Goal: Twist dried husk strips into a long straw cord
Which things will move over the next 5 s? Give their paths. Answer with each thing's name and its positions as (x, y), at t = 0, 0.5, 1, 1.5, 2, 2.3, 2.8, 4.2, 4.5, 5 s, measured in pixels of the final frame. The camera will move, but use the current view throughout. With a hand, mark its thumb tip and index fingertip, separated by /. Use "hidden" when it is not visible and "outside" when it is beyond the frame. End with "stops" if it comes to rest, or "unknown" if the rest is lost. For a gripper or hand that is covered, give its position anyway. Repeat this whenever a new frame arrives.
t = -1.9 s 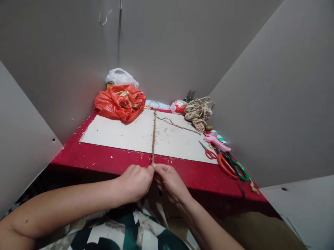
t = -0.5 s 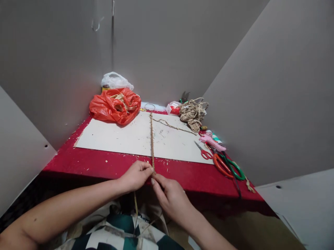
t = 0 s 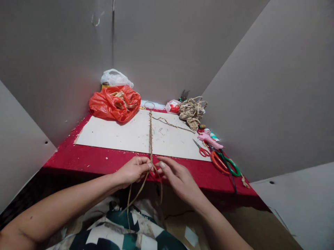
left hand: (156, 164)/(150, 171) (147, 170)/(144, 178) (147, 172)/(145, 175) (155, 168)/(150, 177) (158, 169)/(154, 178) (158, 171)/(154, 178) (157, 169)/(153, 177) (153, 170)/(151, 179) (154, 171)/(150, 178) (157, 167)/(152, 177)
right hand: (162, 164)/(157, 164) (148, 165)/(153, 177) (149, 169)/(149, 176) (151, 171)/(151, 180) (156, 179)/(151, 180) (157, 185)/(155, 191) (151, 166)/(156, 181) (152, 173)/(152, 181) (156, 178)/(158, 187) (148, 186)/(145, 188)

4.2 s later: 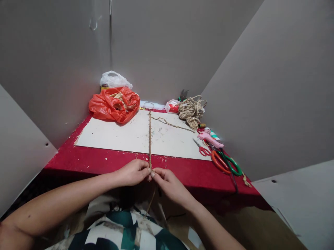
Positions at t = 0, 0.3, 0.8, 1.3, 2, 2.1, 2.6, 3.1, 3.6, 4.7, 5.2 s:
braided straw cord: (150, 139) (150, 140) (149, 140) (147, 127) (149, 128) (149, 126) (152, 118) (145, 125) (149, 131) (149, 127) (148, 127)
left hand: (151, 170)/(150, 179) (153, 171)/(148, 178) (155, 167)/(150, 176) (147, 149)/(145, 156) (150, 140)/(151, 144) (150, 140)/(151, 144) (143, 122)/(143, 126) (143, 123)/(144, 126) (145, 128)/(147, 130) (148, 130)/(151, 132) (149, 130)/(151, 133)
right hand: (150, 172)/(150, 181) (154, 177)/(156, 186) (146, 185)/(143, 188) (163, 131)/(162, 135) (152, 111)/(152, 112) (152, 107)/(153, 109) (158, 109)/(160, 109) (148, 126)/(148, 130) (151, 132)/(151, 134) stops

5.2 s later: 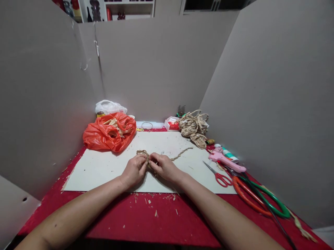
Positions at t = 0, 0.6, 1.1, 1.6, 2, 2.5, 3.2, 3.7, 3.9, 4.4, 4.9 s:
left hand: (147, 163)/(151, 167) (145, 159)/(145, 165) (143, 158)/(143, 164) (148, 164)/(149, 169) (146, 164)/(146, 169) (146, 162)/(146, 167) (147, 164)/(147, 166) (146, 161)/(143, 165) (147, 158)/(142, 163) (146, 156)/(140, 161) (146, 156)/(143, 161)
right hand: (150, 162)/(150, 164) (149, 164)/(148, 164) (150, 163)/(148, 161) (152, 163)/(150, 164) (151, 163)/(150, 163) (150, 163)/(150, 161) (152, 163)/(151, 163) (151, 169)/(150, 165) (151, 164)/(149, 159) (151, 162)/(147, 161) (151, 159)/(146, 158)

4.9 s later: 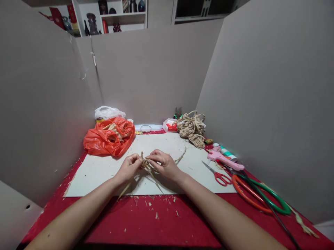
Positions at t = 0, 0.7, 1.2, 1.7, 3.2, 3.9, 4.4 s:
braided straw cord: (146, 164) (147, 159) (169, 153) (163, 155) (171, 159) (167, 159) (162, 157)
left hand: (144, 159)/(142, 164) (136, 157)/(134, 161) (133, 155)/(131, 160) (128, 151)/(126, 156) (154, 172)/(158, 175) (156, 175)/(159, 176) (154, 176)/(158, 177)
right hand: (149, 161)/(145, 161) (156, 154)/(153, 154) (212, 128)/(210, 130) (205, 136)/(209, 133) (164, 163)/(161, 161) (156, 166)/(154, 166) (158, 166)/(160, 167)

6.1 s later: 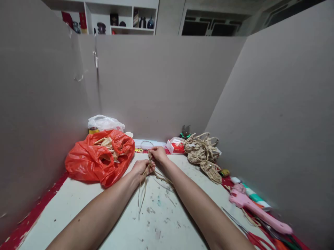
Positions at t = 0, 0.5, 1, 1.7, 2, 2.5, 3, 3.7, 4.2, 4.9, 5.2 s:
braided straw cord: (154, 172) (154, 172) (150, 164) (174, 179) (153, 168) (152, 164) (154, 167) (182, 185) (150, 161) stops
left hand: (151, 163)/(153, 162) (150, 163)/(152, 162) (147, 163)/(150, 162) (150, 163)/(153, 165) (150, 163)/(151, 163) (152, 164)/(151, 166) (152, 165)/(151, 167) (152, 165)/(153, 166) (152, 162)/(149, 163) (151, 167)/(149, 170) (149, 166)/(147, 169)

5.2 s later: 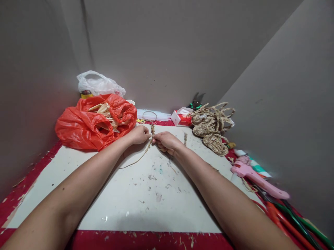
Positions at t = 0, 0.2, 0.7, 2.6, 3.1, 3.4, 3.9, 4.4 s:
braided straw cord: (153, 132) (153, 130) (155, 135) hidden hidden (159, 147) (171, 150) (183, 154)
flat dried husk strip: hidden hidden hidden (96, 115) (100, 119) (114, 111) (200, 181) (201, 204)
left hand: (150, 137)/(148, 140) (154, 142)/(152, 143) (149, 129)/(151, 133) unknown
right hand: (152, 138)/(155, 141) (152, 137)/(161, 139) (153, 136)/(156, 137) (99, 120)/(98, 121) (104, 120)/(106, 121) (128, 95)/(134, 95) (230, 163)/(234, 167) (243, 186)/(227, 179)

